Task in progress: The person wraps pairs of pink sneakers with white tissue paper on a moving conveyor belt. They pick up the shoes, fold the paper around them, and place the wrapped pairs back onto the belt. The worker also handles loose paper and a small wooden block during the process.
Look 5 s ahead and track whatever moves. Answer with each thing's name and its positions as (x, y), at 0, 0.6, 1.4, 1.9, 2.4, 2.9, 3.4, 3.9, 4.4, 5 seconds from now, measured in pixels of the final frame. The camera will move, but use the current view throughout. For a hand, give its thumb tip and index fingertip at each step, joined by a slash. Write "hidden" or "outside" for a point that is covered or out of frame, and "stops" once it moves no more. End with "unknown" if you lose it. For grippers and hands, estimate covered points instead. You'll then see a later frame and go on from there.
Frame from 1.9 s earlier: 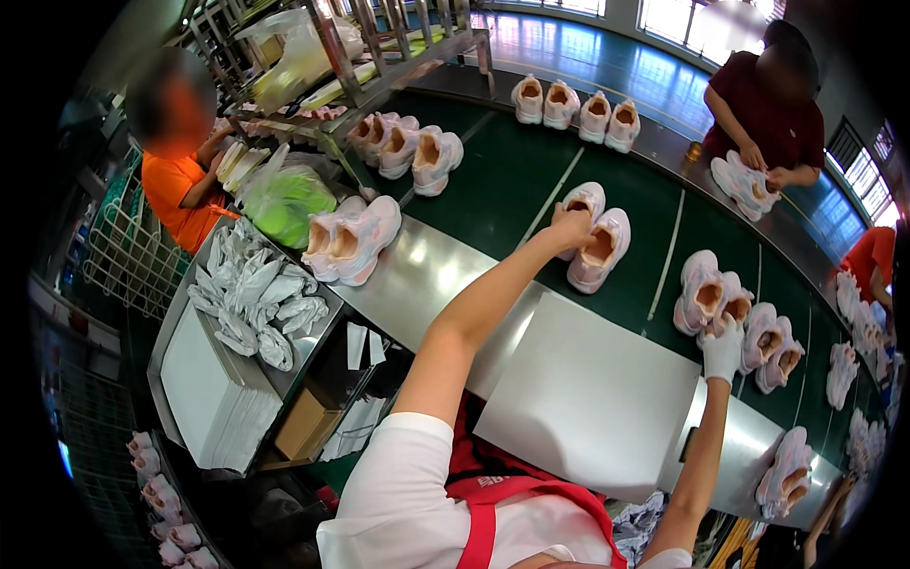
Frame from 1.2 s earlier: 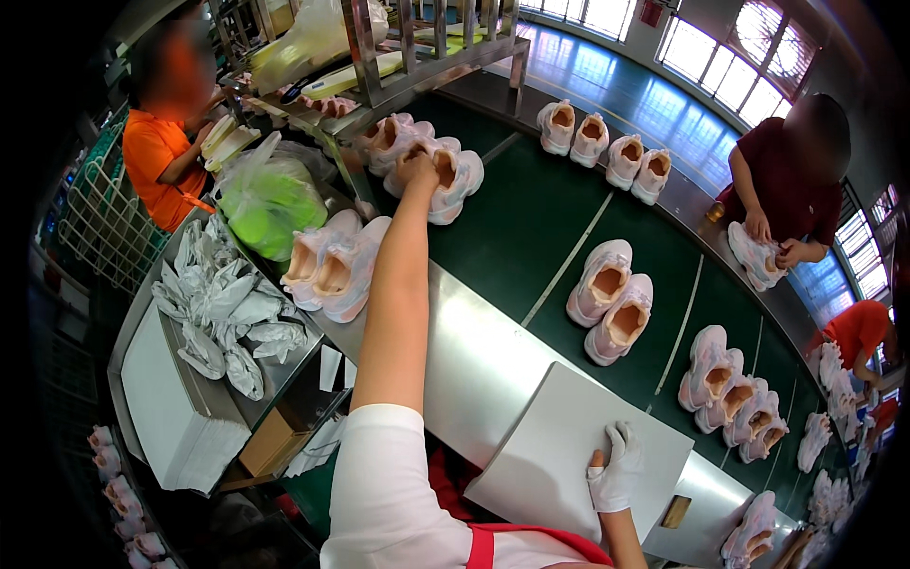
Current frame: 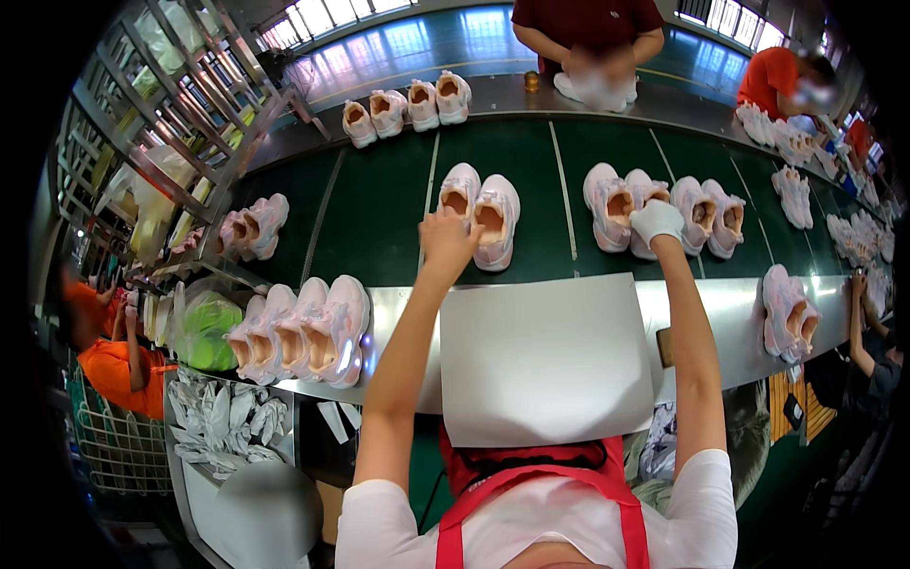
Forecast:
pair of pink sneakers: (478, 216) (358, 223) (389, 220) stops
pair of pink sneakers: (626, 208) (553, 206) (534, 222) stops
small wooden block: (665, 347) (665, 347) (665, 347) (654, 332) (661, 340) (585, 346) (630, 341) stops
white tissue paper sheet: (545, 360) (545, 360) (545, 360) (545, 360) (545, 360) (529, 358) (528, 370) (509, 371) (501, 373) (518, 374)
crumpled lavender-white paper: hidden hidden hidden hidden hidden hidden hidden hidden (656, 449) (693, 440)
left hand: (473, 228)/(454, 216) (358, 212)/(348, 203) (567, 358)/(582, 320) (568, 350)/(580, 337) (576, 350)/(585, 343) (564, 342)/(579, 331) (558, 342)/(557, 345) (536, 339)/(537, 344) (532, 338)/(531, 344) (541, 327)/(548, 325)
right hand: (637, 212)/(651, 211) (563, 211)/(571, 204) (606, 358)/(629, 328) (652, 327)/(672, 311) (650, 342)/(666, 334) (586, 350)/(590, 341) (684, 360)/(691, 351) (609, 445)/(611, 444) (619, 451)/(644, 443) (707, 455)/(703, 451)

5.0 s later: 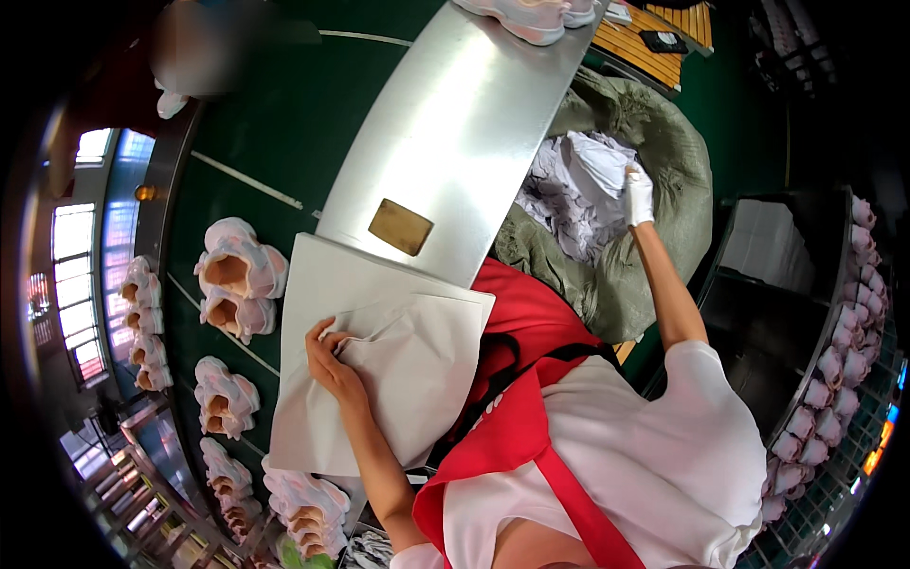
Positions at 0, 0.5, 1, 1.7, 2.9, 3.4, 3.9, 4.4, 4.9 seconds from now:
white tissue paper sheet: (381, 358) (417, 382) (381, 404) (354, 407) (362, 388) (382, 406) (402, 406) (371, 404) (359, 413)
crumpled lavender-white paper: (597, 168) (325, 323) (327, 373) (348, 338) (363, 306) (398, 350) (398, 350) (369, 353) (323, 373)
crumpled lavender-white paper: hidden hidden hidden hidden hidden (589, 184) (314, 340) (287, 371) (305, 349)
left hand: (329, 334)/(333, 321) (336, 357)/(325, 348) (306, 385)/(306, 387) (279, 376)/(278, 377) (315, 325)/(327, 333) (346, 347)/(325, 313) (325, 368)/(300, 345) (287, 391)/(267, 379) (275, 401)/(274, 390)
right hand: (625, 167)/(618, 165) (353, 257)/(350, 250) (354, 343)/(333, 315) (406, 265)/(390, 257) (562, 265)/(580, 252) (616, 190)/(608, 194) (305, 327)/(299, 311) (322, 362)/(297, 331) (300, 316)/(304, 307)

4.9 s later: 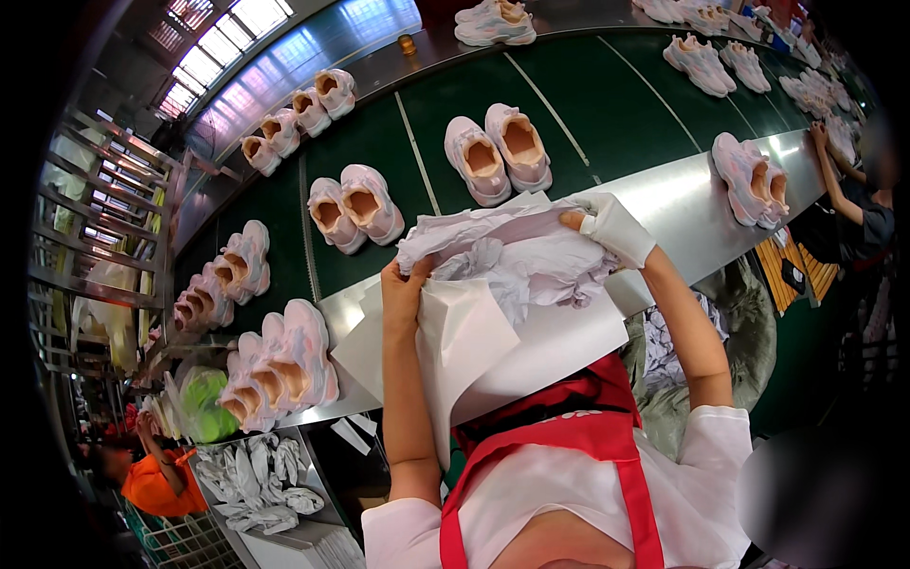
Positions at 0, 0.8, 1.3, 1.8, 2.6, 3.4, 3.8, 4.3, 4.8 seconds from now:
white tissue paper sheet: (445, 339) (443, 438) (466, 339) (455, 332) (447, 354) (512, 300) (464, 296) (428, 256) (447, 227)
crumpled lavender-white paper: (491, 275) (519, 388) (532, 277) hidden hidden hidden hidden hidden hidden
crumpled lavender-white paper: (519, 242) (524, 263) (587, 252) (485, 236) hidden hidden hidden hidden hidden
left hand: (431, 253)/(431, 247) (459, 299)/(453, 323) (488, 246)/(475, 262) (462, 226)/(448, 241) (426, 284)/(403, 247) (424, 308)/(440, 271) (446, 274)/(463, 257) (448, 249)/(428, 231) (439, 176)/(452, 195)
right hand: (560, 217)/(553, 217) (539, 251)/(529, 239) (535, 286)/(529, 271) (678, 334)/(688, 313) (452, 371)/(443, 274) (498, 326)/(489, 300) (462, 346)/(456, 305) (448, 293)/(455, 223) (461, 270)/(470, 210)

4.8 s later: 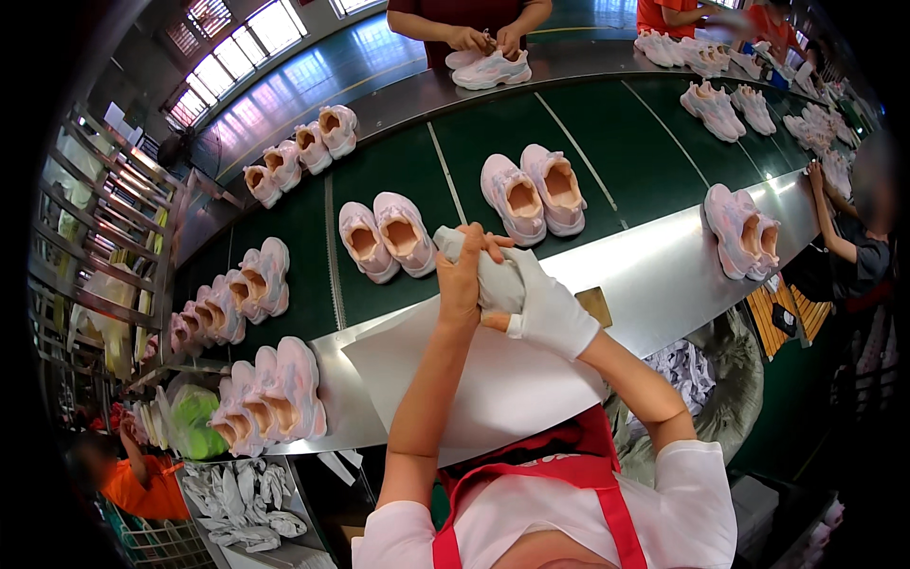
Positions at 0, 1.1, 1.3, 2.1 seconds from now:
small wooden block: (593, 307) (593, 307) (593, 307) (568, 290)
white tissue paper sheet: (486, 273) (565, 182) (567, 181) (574, 176)
left hand: (482, 222)/(491, 242) (561, 187)/(555, 165) (563, 172)/(561, 156) (509, 342)/(514, 330)
right hand: (493, 315)/(505, 257) (576, 187)/(581, 178) (571, 173)/(579, 163) (568, 300)/(573, 284)

